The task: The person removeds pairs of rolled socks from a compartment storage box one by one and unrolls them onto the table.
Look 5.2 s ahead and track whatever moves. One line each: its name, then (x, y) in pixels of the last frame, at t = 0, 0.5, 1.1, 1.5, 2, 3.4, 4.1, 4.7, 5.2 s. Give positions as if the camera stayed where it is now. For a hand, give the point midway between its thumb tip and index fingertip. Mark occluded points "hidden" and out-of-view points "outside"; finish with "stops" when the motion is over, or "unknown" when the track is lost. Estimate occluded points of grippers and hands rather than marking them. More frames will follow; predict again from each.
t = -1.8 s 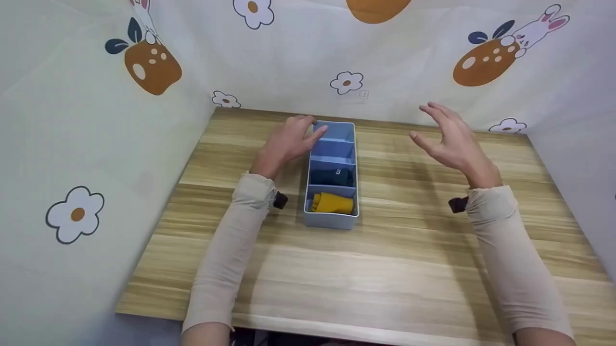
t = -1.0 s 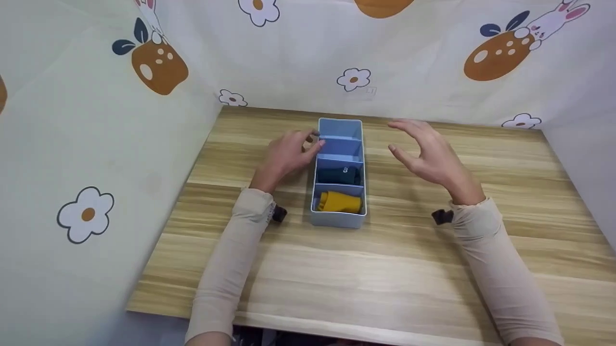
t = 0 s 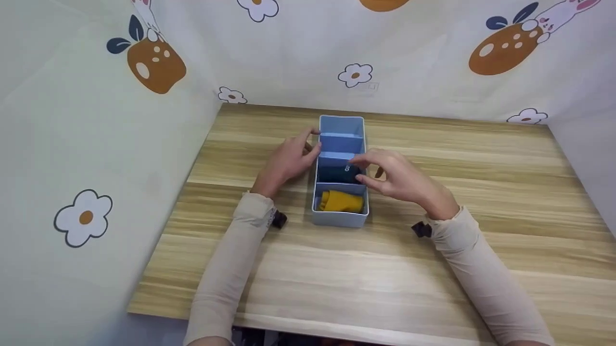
yellow sock with striped cuff: (342, 202) (342, 202) (336, 201) (338, 202) (338, 202) (343, 198) (344, 196) (359, 187) (385, 185)
right hand: (350, 175) (343, 198) (340, 205) (341, 206) (342, 208) (344, 200) (345, 199) (359, 188) (385, 184)

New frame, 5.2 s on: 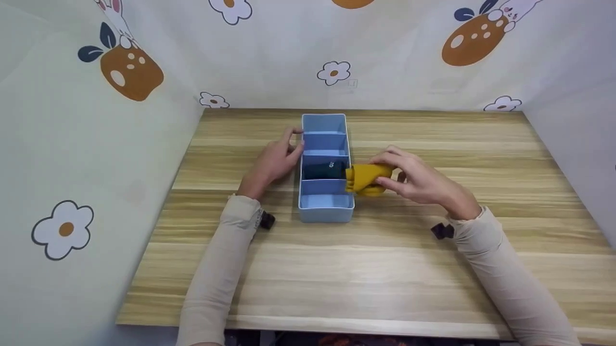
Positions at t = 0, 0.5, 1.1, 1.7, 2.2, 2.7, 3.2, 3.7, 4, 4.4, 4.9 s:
yellow sock with striped cuff: (368, 178) (381, 180) (382, 186) stops
left hand: (300, 141) (300, 141) (300, 141) (318, 142) (378, 179) (382, 194) (377, 186) (377, 186) (378, 181) stops
right hand: (368, 177) (381, 179) (383, 187) (384, 191) (384, 191) (385, 188) (386, 185) (385, 186) (385, 185) (386, 183) (386, 178)

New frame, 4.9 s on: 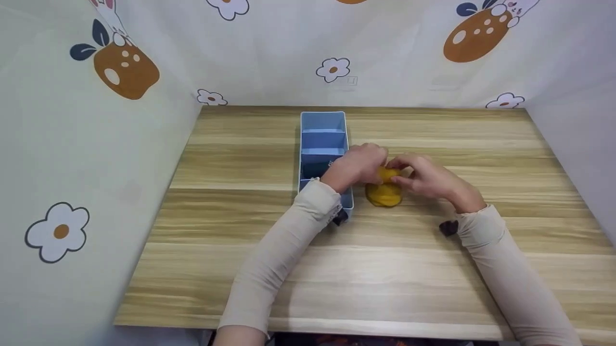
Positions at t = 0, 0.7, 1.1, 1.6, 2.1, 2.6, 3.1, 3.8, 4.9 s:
left hand: (377, 178) (375, 175) (376, 176) (382, 175) (373, 170) (371, 168) (372, 161) (369, 154) (373, 147)
right hand: (386, 177) (387, 171) (387, 173) (389, 171) (389, 172) (387, 169) (387, 165) (387, 160) (386, 154)

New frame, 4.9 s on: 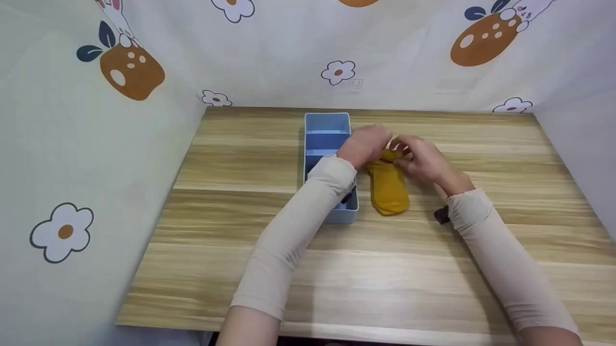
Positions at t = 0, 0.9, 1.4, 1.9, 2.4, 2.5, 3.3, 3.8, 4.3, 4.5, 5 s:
left hand: (377, 151) (380, 147) (382, 143) (382, 143) (383, 139) (383, 138) (380, 138) (381, 136) (380, 137) (378, 141) (383, 153)
right hand: (390, 158) (393, 152) (393, 149) (393, 150) (394, 147) (394, 146) (393, 140) (395, 139) (400, 132) (402, 132) (404, 136)

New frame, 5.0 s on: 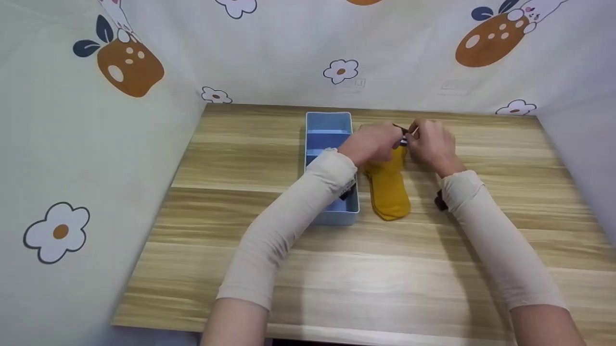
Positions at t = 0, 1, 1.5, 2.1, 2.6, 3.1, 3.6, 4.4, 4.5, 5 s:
yellow sock with striped cuff: (388, 176) (390, 173) (390, 173) (394, 172) (397, 174) (394, 173) (394, 172) (411, 173) stops
yellow sock with striped cuff: hidden hidden hidden (380, 193) (382, 190) (380, 189) (380, 188) (388, 172) stops
left hand: (386, 155) (369, 172) (369, 176) (374, 176) (381, 175) (372, 179) (371, 182) (368, 183) (371, 182) (379, 178)
right hand: (407, 137) (399, 157) (397, 158) (397, 159) (396, 160) (398, 156) (399, 159) (423, 166) (425, 167) (410, 153)

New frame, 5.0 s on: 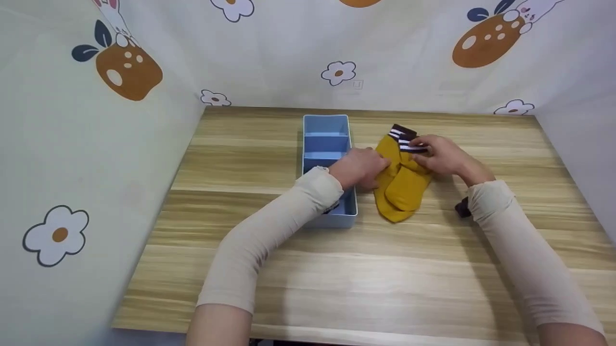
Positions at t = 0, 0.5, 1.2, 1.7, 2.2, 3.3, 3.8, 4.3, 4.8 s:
left hand: (377, 179) (372, 184) (376, 181) (371, 182) (370, 181) (367, 181) (375, 177) (372, 149) (321, 149)
right hand: (408, 153) (411, 151) (408, 148) (396, 187) (402, 200) (418, 204) (409, 194) (381, 169) (356, 168)

